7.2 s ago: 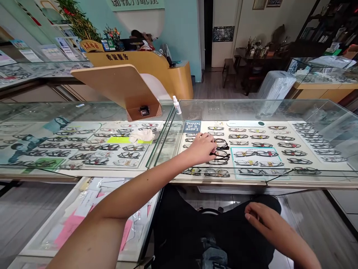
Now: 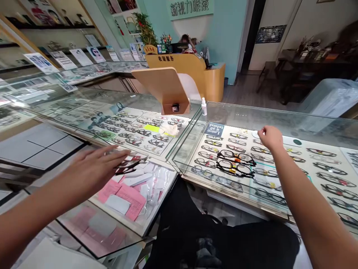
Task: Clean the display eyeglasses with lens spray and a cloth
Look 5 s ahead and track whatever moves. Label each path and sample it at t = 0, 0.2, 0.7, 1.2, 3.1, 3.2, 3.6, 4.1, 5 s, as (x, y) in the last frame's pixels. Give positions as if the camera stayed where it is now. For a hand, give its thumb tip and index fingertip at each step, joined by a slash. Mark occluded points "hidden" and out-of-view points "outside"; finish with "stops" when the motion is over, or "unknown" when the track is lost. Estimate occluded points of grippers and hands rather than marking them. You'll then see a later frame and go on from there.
dark eyeglasses with red tag: hidden (191, 144) (242, 144) (243, 146) (237, 146) stops
thin black eyeglasses with orange tag: hidden hidden hidden hidden hidden hidden hidden (173, 143) (193, 136)
right hand: (260, 132)/(262, 135) (263, 130)/(264, 133) (267, 130)/(267, 132) (267, 130)/(267, 133) (268, 130)/(277, 128) stops

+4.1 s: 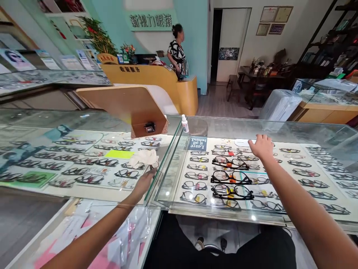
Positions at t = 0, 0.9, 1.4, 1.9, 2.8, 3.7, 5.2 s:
bunch of black eyeglasses with orange and yellow tags: (232, 185) (232, 185) (232, 185) (232, 185) (232, 185) (233, 182) (231, 154)
dark eyeglasses with red tag: (230, 162) (230, 162) (230, 162) (230, 162) (228, 150) (228, 142) (228, 142)
thin black eyeglasses with orange tag: (152, 170) (180, 165) (226, 131) (230, 132) (226, 131) stops
left hand: (157, 171)/(158, 174) (173, 168)/(180, 156) (230, 122)/(224, 125) (236, 124)/(233, 125) (227, 149)/(226, 145) (238, 198)/(233, 184) (141, 225)/(118, 226)

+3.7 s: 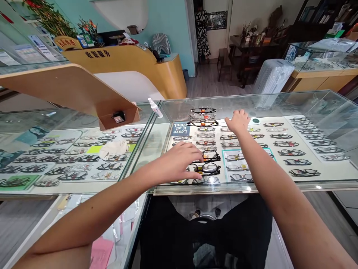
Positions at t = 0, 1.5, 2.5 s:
bunch of black eyeglasses with orange and yellow tags: (205, 162) (206, 136) (206, 136)
left hand: (203, 176)/(202, 164) (119, 210)/(94, 214) unknown

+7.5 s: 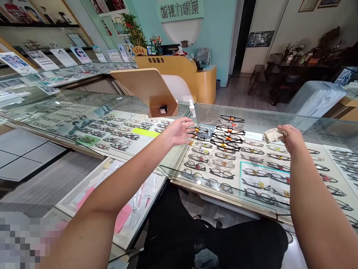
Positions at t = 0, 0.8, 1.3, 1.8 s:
cream cleaning cloth: (273, 135) (274, 136) (280, 135) (256, 141)
left hand: (193, 119)/(195, 124) (199, 118)/(201, 120) (162, 218)/(156, 217) (147, 155)/(147, 157)
right hand: (276, 128)/(282, 129) (275, 127)/(283, 129) (281, 135)/(288, 127) (192, 155)/(192, 143)

